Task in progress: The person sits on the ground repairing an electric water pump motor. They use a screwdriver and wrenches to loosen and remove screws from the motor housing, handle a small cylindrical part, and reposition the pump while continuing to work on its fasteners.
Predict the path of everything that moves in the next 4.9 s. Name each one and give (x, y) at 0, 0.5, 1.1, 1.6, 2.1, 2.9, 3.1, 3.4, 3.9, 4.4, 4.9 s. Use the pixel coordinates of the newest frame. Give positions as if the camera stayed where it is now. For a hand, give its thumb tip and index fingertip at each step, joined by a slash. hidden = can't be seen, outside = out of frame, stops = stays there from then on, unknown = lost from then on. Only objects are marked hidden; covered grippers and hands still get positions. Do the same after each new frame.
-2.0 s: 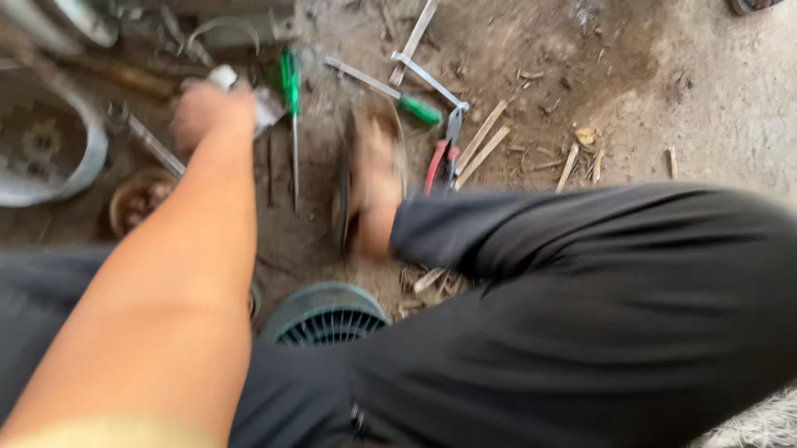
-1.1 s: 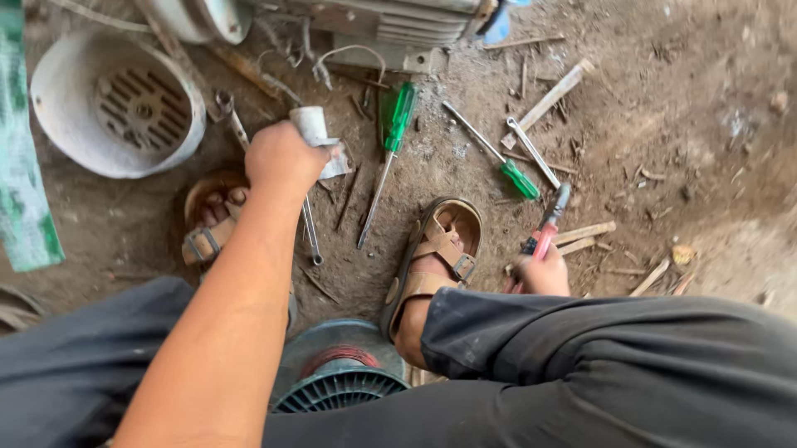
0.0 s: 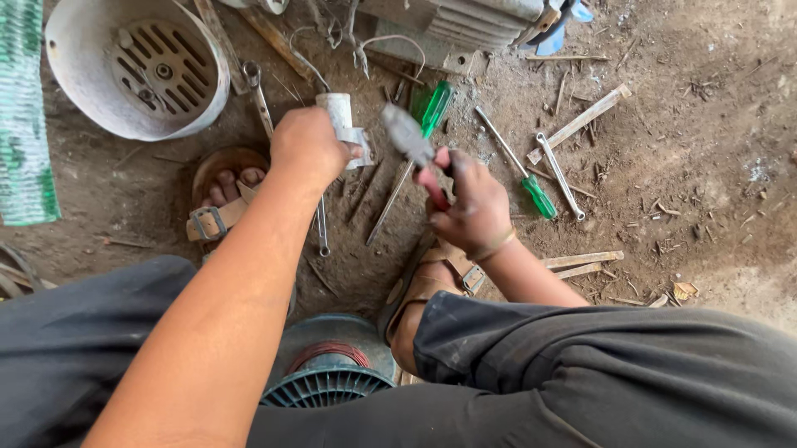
white cylindrical capacitor with metal bracket: (340, 122) (342, 123) (342, 122) (343, 122) (343, 124) (342, 123) (337, 136) (337, 138) (329, 135) stops
red-handled pliers: (418, 152) (411, 159) (412, 160) (432, 166) (423, 149) (502, 200) (491, 206) stops
long green-handled screwdriver: (420, 144) (420, 144) (420, 144) (420, 144) (420, 144) (420, 144) (418, 136) (455, 158) (447, 151) (392, 132) (394, 142)
left hand: (360, 155)/(327, 141) (358, 155)/(327, 136) (361, 153)/(329, 139) (363, 153)/(327, 140) (362, 154)/(325, 141) (357, 154)/(326, 140) (346, 157)/(307, 138) (322, 140)/(302, 147) (412, 46)/(437, 56) (394, 36)/(408, 44) (395, 38)/(409, 51)
right hand: (435, 194)/(444, 154) (440, 198)/(449, 168) (448, 187)/(453, 164) (454, 179)/(462, 153) (460, 179)/(466, 155) (493, 200)/(499, 158) (426, 145)/(410, 121) (476, 161)/(470, 138) (452, 187)/(427, 165) (386, 157)/(384, 168) (382, 163)/(389, 173)

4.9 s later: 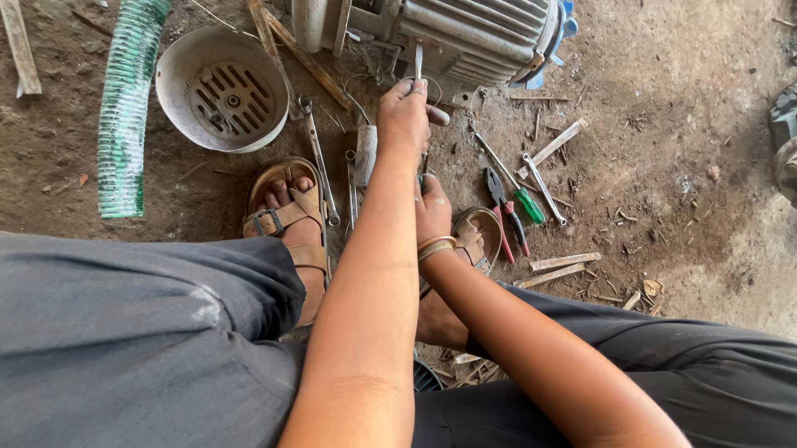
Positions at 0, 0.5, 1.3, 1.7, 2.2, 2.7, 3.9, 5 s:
long green-handled screwdriver: (421, 156) (416, 141) (404, 147) (394, 153) (412, 50) (408, 44) (413, 48) (411, 42)
left hand: (422, 77)/(432, 87) (421, 71)/(431, 79) (412, 71)/(420, 77) (414, 64)/(411, 78) (409, 41)/(418, 65) (403, 37)/(413, 57) (419, 55)/(412, 74) (409, 36)/(417, 53)
right hand: (409, 174)/(413, 184) (389, 174)/(397, 174) (368, 170)/(373, 172) (369, 208)/(358, 192) (372, 194)/(372, 168) (364, 210)/(354, 185) (371, 194)/(374, 169) (387, 201)/(382, 186)

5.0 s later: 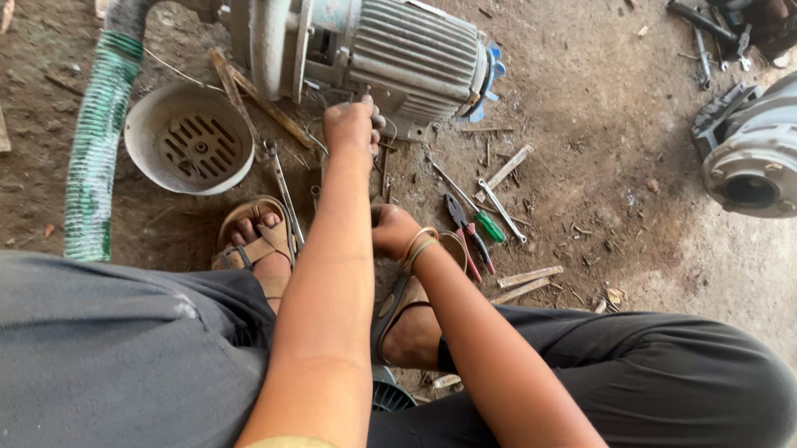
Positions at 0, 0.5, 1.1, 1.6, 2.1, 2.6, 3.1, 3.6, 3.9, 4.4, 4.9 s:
long green-handled screwdriver: (369, 100) (366, 191) (397, 188) (515, 207) (488, 208) (464, 205) hidden hidden hidden hidden (454, 187)
left hand: (368, 94)/(376, 107) (365, 89)/(376, 100) (351, 79)/(353, 85) (364, 83)/(370, 90) (364, 83)/(366, 86) (352, 91)/(354, 95) (347, 77)/(360, 82) (351, 84)/(364, 89) (351, 87)/(353, 86) (353, 98)/(363, 100) (377, 114)/(374, 113)
right hand: (359, 239)/(355, 225) (355, 237)/(349, 219) (385, 227)/(392, 209) (519, 229)/(532, 217) (496, 232)/(506, 218) (477, 216)/(484, 209) (392, 100)/(393, 91) (377, 90)/(368, 81) (368, 81)/(354, 72) (367, 120)/(379, 114) (454, 215)/(464, 204)

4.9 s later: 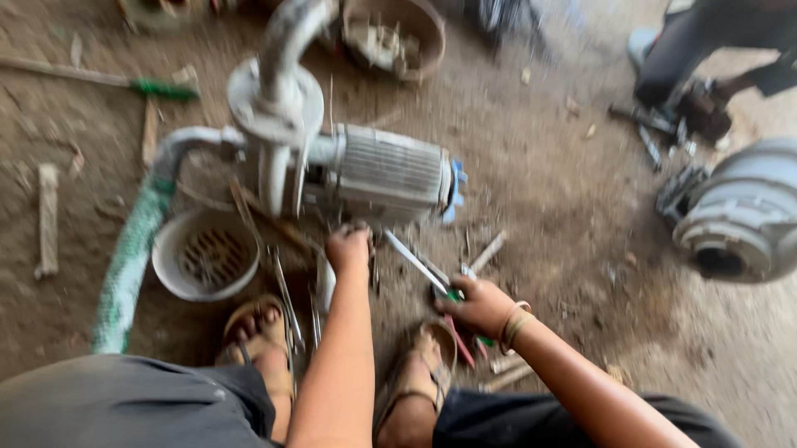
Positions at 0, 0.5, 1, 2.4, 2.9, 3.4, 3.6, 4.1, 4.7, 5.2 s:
long green-handled screwdriver: (436, 281) (385, 295) (379, 293) (383, 283) (382, 284) (378, 291) (386, 298) (374, 221) stops
left hand: (367, 222)/(365, 221) (375, 213)/(377, 214) (377, 215)/(376, 211) (377, 218)/(384, 226) (376, 216)/(382, 229) stops
right hand: (437, 307)/(447, 296) (386, 312)/(382, 312) (384, 309)/(377, 315) (377, 320)/(380, 312) (372, 344)/(357, 300) (357, 334)/(354, 304) (369, 327)/(362, 318) (348, 309)/(339, 313) (358, 329)/(347, 323) (366, 342)/(350, 327)

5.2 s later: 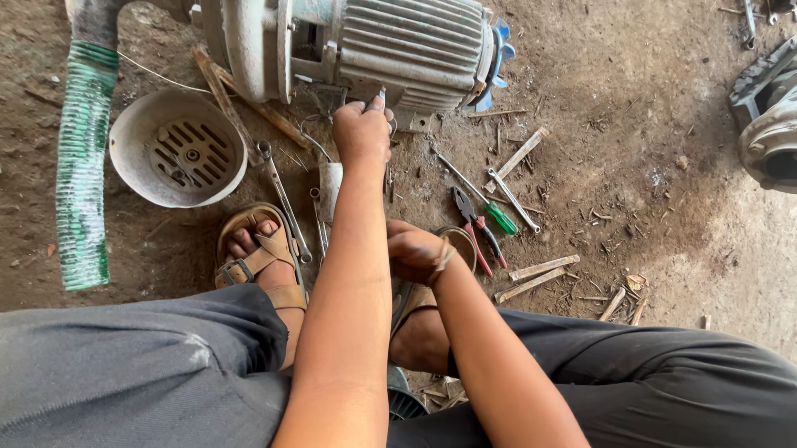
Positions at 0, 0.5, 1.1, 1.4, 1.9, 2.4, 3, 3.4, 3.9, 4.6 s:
long green-handled screwdriver: (381, 100) (383, 109) (389, 201) (383, 128) (384, 119) (385, 215) (385, 214) (408, 216) (464, 249) (472, 242)
left hand: (379, 98)/(387, 115) (375, 93)/(388, 107) (378, 114)/(383, 133) (391, 129)/(383, 141) (390, 119)/(384, 140) (387, 101)/(394, 124) (380, 91)/(390, 99) (377, 77)/(384, 88) (374, 79)/(382, 89) (376, 83)/(382, 97)
right hand: (375, 248)/(356, 231) (377, 257)/(361, 222) (375, 218)/(392, 214) (368, 231)/(366, 218) (360, 251)/(356, 226) (364, 247)/(364, 227) (371, 241)/(361, 224) (395, 217)/(384, 212) (443, 269)/(465, 250) (473, 256)/(477, 226)

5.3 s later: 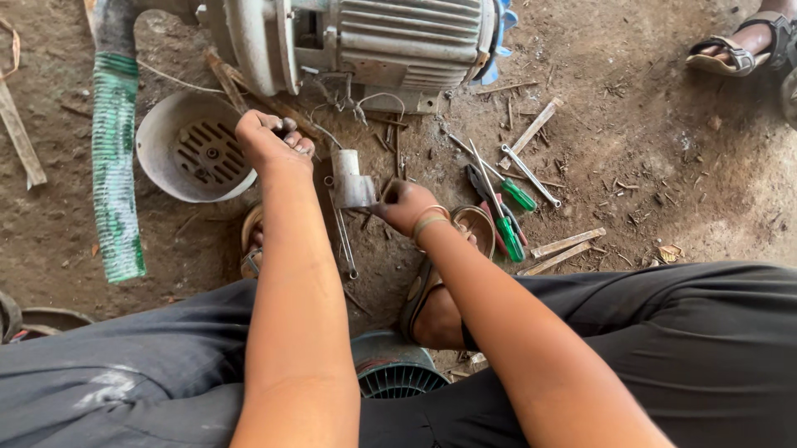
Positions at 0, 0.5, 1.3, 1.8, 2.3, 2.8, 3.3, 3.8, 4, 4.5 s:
white cylindrical capacitor with metal bracket: (350, 179) (345, 170) (353, 162) (366, 155) (361, 187) (357, 183) (362, 184) (362, 185) (370, 182) (368, 176)
red-handled pliers: (491, 203) (491, 203) (491, 203) (491, 203) (491, 203) (491, 203) (491, 203) (503, 182) (523, 148) (569, 180)
left hand: (267, 117)/(266, 127) (283, 137)/(282, 138) (332, 139)/(338, 149) (355, 115)/(354, 151) (381, 170)/(385, 182) (374, 203)/(354, 205) (378, 205)/(358, 206) (370, 205)/(346, 197) (379, 200)/(354, 193) (376, 187)/(351, 172)
right hand: (378, 208)/(389, 198) (335, 196)/(372, 171) (376, 159)/(386, 150) (390, 165)/(403, 141) (399, 168)/(398, 163) (490, 220)/(509, 210) (510, 215)/(511, 202) (516, 174)/(534, 172) (517, 154)/(523, 158) (548, 117)/(535, 82)

